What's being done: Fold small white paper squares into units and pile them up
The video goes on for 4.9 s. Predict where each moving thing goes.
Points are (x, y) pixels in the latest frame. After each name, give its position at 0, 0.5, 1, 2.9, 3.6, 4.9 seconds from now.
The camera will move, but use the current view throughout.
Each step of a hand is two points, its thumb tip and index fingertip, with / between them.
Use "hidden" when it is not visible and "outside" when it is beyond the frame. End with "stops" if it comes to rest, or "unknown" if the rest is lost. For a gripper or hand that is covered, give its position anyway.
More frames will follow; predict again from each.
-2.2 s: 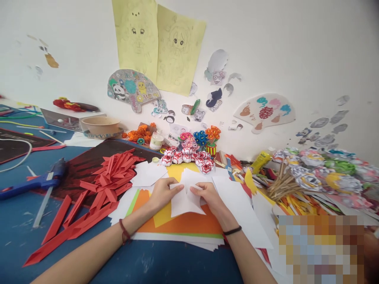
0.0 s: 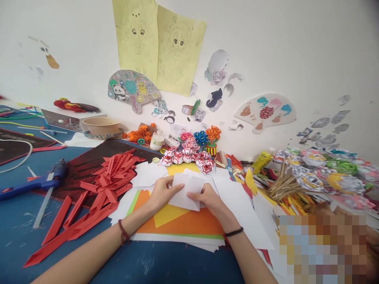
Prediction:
small white paper square: (186, 192) (187, 193) (189, 187) (188, 181) stops
right hand: (189, 195)/(186, 188) (188, 194)/(188, 187) (191, 189)/(189, 183) (191, 188)/(192, 188) stops

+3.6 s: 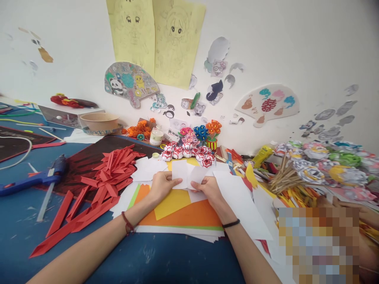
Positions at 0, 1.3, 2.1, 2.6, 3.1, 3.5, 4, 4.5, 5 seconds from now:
small white paper square: (187, 176) (188, 176) (188, 175) (187, 178) (167, 161) (154, 165) hidden hidden hidden
left hand: (183, 179)/(179, 182) (183, 178)/(179, 181) (182, 178)/(175, 185) (184, 178)/(174, 185) (166, 160)/(164, 165) (151, 159)/(151, 152) (176, 176)/(179, 176) (185, 187)/(187, 178) (175, 167)/(175, 168)
right hand: (190, 183)/(192, 183) (192, 181)/(194, 182) (192, 181)/(195, 182) (191, 178)/(190, 188) (196, 175)/(194, 176) (195, 183)/(202, 175) (193, 184)/(200, 173) (187, 185)/(194, 178) (194, 178)/(193, 169)

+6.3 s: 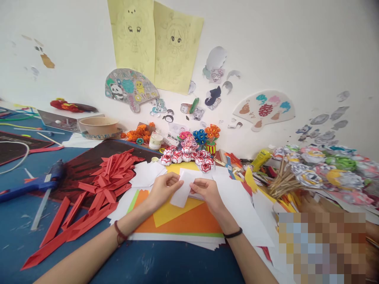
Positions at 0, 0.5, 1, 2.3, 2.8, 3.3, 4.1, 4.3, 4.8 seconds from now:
small white paper square: (182, 189) (182, 190) (181, 191) (183, 198) (185, 196) (189, 193) (195, 183) (190, 186) (185, 202)
left hand: (184, 181)/(183, 183) (184, 181)/(183, 182) (183, 181)/(181, 182) (183, 182)/(181, 186) (182, 180)/(181, 186) (185, 185)/(182, 191) (187, 191)/(184, 196) (183, 186)/(179, 194) (185, 190)/(185, 196)
right hand: (191, 184)/(189, 184) (191, 185)/(189, 184) (191, 186)/(189, 185) (187, 192)/(190, 198) (189, 190)/(192, 196) (194, 183)/(198, 192) (201, 177)/(203, 186) (195, 182)/(196, 189) (189, 191)/(189, 193)

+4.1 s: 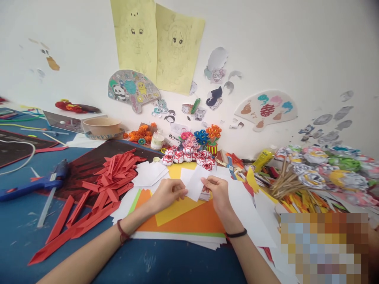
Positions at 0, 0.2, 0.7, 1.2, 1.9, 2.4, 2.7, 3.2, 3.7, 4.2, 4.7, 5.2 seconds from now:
small white paper square: (196, 183) (191, 186) (186, 201) (186, 208) (194, 186) (188, 196) (190, 201) (177, 177) (190, 185) (190, 186) (195, 188) (188, 188)
left hand: (188, 191)/(186, 195) (184, 185)/(180, 194) (187, 190)/(187, 196) (183, 196)/(183, 200) (172, 183)/(173, 188) (183, 183)/(180, 189) (185, 184)/(177, 193) (172, 167)/(169, 175) (182, 180)/(178, 184) (189, 191)/(189, 176) (189, 191)/(192, 189) (181, 177)/(182, 178)
right hand: (202, 177)/(205, 186) (196, 181)/(197, 189) (190, 190)/(190, 192) (190, 192)/(192, 195) (201, 182)/(202, 185) (191, 188)/(188, 191) (191, 190)/(191, 195) (202, 182)/(201, 188) (200, 178)/(199, 181) (199, 178)/(203, 189) (203, 184)/(204, 196) (198, 184)/(194, 184)

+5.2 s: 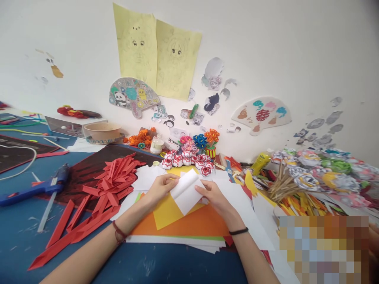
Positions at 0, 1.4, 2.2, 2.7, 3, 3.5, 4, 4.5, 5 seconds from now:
small white paper square: (188, 192) (184, 204) (186, 211) (181, 187) (185, 189) (184, 210) (187, 213) (194, 198) (192, 201)
left hand: (181, 180)/(182, 181) (188, 193)/(186, 198) (186, 190)/(176, 198) (174, 172)/(171, 180) (179, 179)/(173, 188) (190, 196)/(185, 203) (186, 199)/(180, 205) (181, 195)/(175, 200) (188, 191)/(187, 195)
right hand: (197, 187)/(193, 187) (189, 191)/(190, 195) (186, 196)/(185, 200) (197, 181)/(194, 187) (196, 183)/(194, 188) (190, 193)/(189, 199) (192, 195)/(194, 201) (200, 185)/(203, 193) (197, 186)/(201, 194)

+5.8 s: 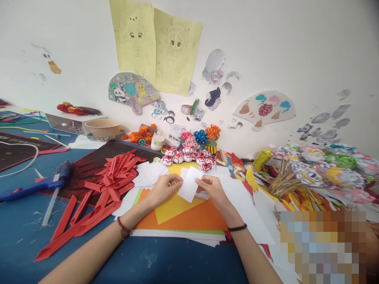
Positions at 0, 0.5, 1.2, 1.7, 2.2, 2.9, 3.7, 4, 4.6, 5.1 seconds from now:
small white paper square: (191, 185) (189, 187) (184, 205) (182, 213) (184, 214) (186, 203) (185, 192) (186, 190) (187, 180) (188, 179)
left hand: (182, 182)/(183, 183) (187, 188)/(190, 177) (187, 186)/(187, 185) (186, 189)/(187, 192) (185, 188)/(187, 191) (183, 185)/(179, 188) (183, 181)/(181, 187) (181, 180)/(179, 187) (183, 179)/(182, 185) (182, 182)/(171, 189)
right hand: (197, 179)/(198, 186) (193, 182)/(197, 190) (192, 187)/(190, 190) (189, 192)/(188, 194) (189, 189)/(188, 190) (191, 189)/(192, 191) (192, 185)/(190, 184) (193, 185)/(192, 185) (193, 185)/(190, 182) (193, 185)/(192, 185)

